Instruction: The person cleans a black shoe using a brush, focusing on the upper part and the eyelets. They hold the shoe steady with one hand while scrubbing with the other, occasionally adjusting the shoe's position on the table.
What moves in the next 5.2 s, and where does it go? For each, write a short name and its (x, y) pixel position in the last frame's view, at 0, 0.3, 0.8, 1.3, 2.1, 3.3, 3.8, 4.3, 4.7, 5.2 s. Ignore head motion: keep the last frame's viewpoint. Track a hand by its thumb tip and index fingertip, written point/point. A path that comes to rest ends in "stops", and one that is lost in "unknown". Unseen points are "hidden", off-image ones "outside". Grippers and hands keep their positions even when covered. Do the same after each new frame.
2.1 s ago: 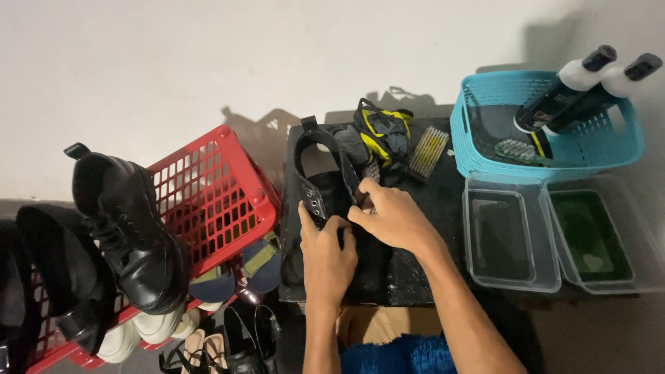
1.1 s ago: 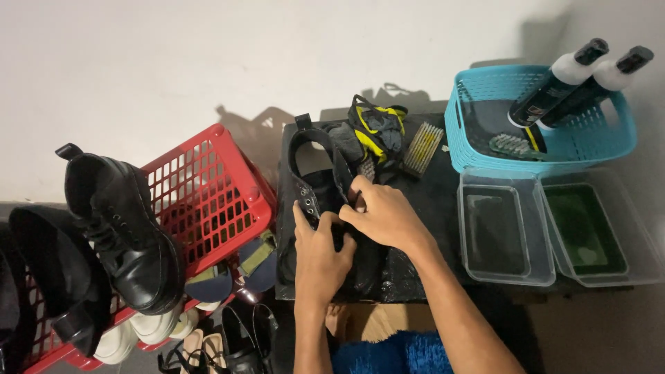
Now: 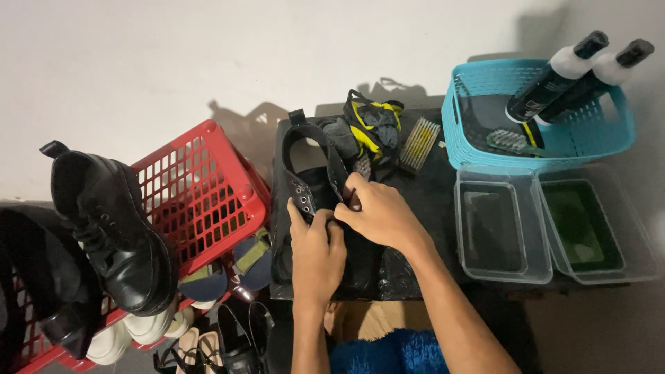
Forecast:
left hand: (337, 229)/(335, 214) (342, 224)/(344, 214) (342, 227)/(341, 216) (344, 227)/(342, 227) (350, 228)/(340, 215) (345, 226)/(339, 212) (354, 229)/(340, 215) (353, 235)/(345, 237) (357, 235)/(345, 230) (349, 242)/(338, 249)

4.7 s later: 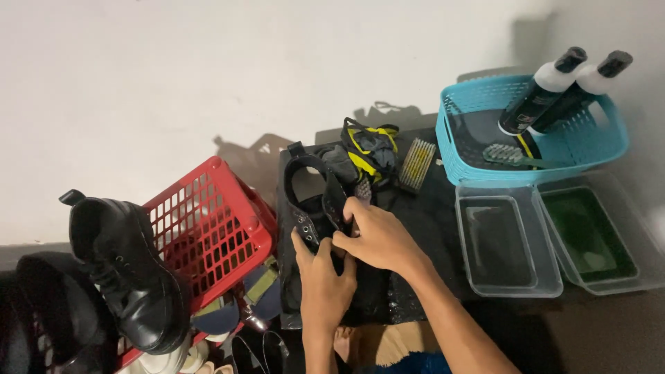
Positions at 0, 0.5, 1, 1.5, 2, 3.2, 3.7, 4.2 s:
left hand: (354, 258)/(342, 254) (346, 266)/(336, 273) (354, 260)/(338, 238) (349, 259)/(337, 236) (349, 257)/(340, 241) (350, 260)/(340, 243) (341, 255)/(333, 239) (343, 259)/(339, 237)

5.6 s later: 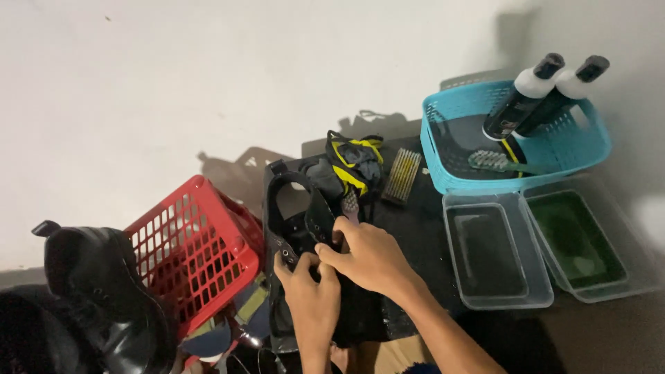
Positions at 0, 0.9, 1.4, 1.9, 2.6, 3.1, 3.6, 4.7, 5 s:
left hand: (328, 262)/(327, 266) (329, 268)/(326, 272) (340, 275)/(327, 273) (343, 271)/(315, 239) (336, 268)/(332, 262) (335, 278)/(326, 277) (332, 272)/(319, 240) (340, 275)/(323, 250) (340, 272)/(326, 254)
right hand: (323, 252)/(344, 250) (321, 253)/(345, 243) (320, 251)/(345, 243) (324, 250)/(340, 242) (333, 241)/(342, 230) (333, 246)/(346, 242) (332, 243)/(338, 231) (328, 242)/(336, 236) (328, 243)/(340, 238)

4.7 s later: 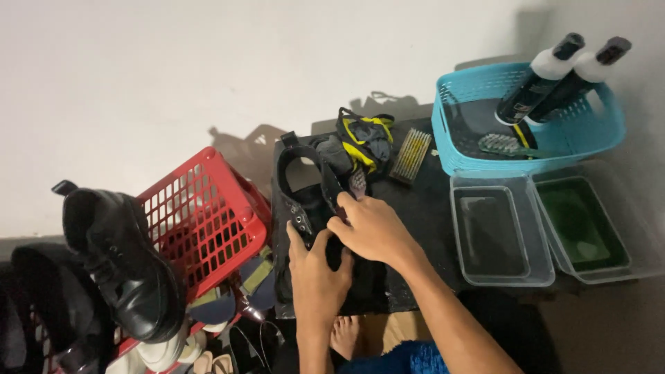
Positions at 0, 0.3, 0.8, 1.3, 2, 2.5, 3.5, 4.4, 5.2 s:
left hand: (349, 255)/(332, 230) (349, 252)/(335, 235) (352, 253)/(339, 242) (346, 252)/(337, 235) (339, 247)/(333, 234) (341, 247)/(332, 235) (349, 252)/(335, 236) (342, 251)/(342, 238) (340, 250)/(337, 234)

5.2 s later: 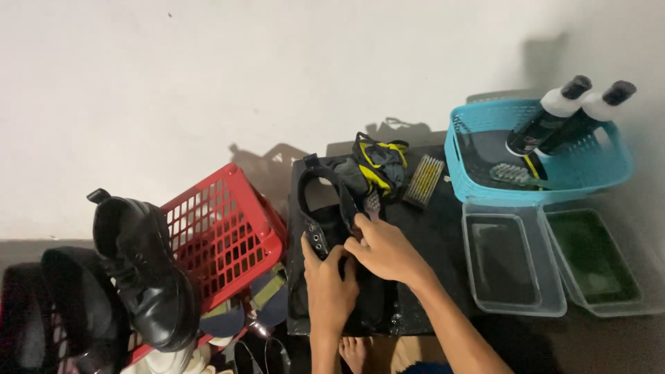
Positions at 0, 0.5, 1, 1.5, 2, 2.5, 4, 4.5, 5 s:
left hand: (352, 265)/(350, 249) (361, 268)/(351, 257) (355, 269)/(347, 266) (353, 272)/(351, 263) (354, 261)/(348, 253) stops
right hand: (353, 243)/(363, 239) (349, 246)/(359, 242) (350, 247)/(360, 243) (354, 243)/(363, 235) (352, 244)/(365, 238) (351, 250)/(363, 244) (355, 253)/(363, 249) (356, 258)/(362, 247) (356, 258)/(365, 246)

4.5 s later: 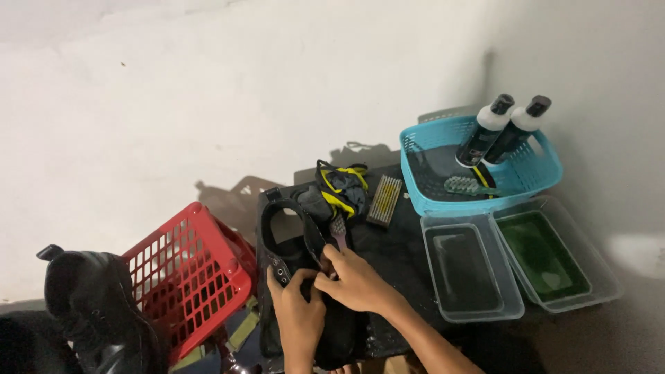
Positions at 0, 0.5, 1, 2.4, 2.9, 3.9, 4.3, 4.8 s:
left hand: (316, 291)/(317, 275) (316, 290)/(316, 277) (306, 290)/(307, 285) (321, 296)/(319, 276) (316, 291)/(309, 289) (323, 299)/(315, 292) (318, 300)/(312, 289) (313, 309)/(308, 311)

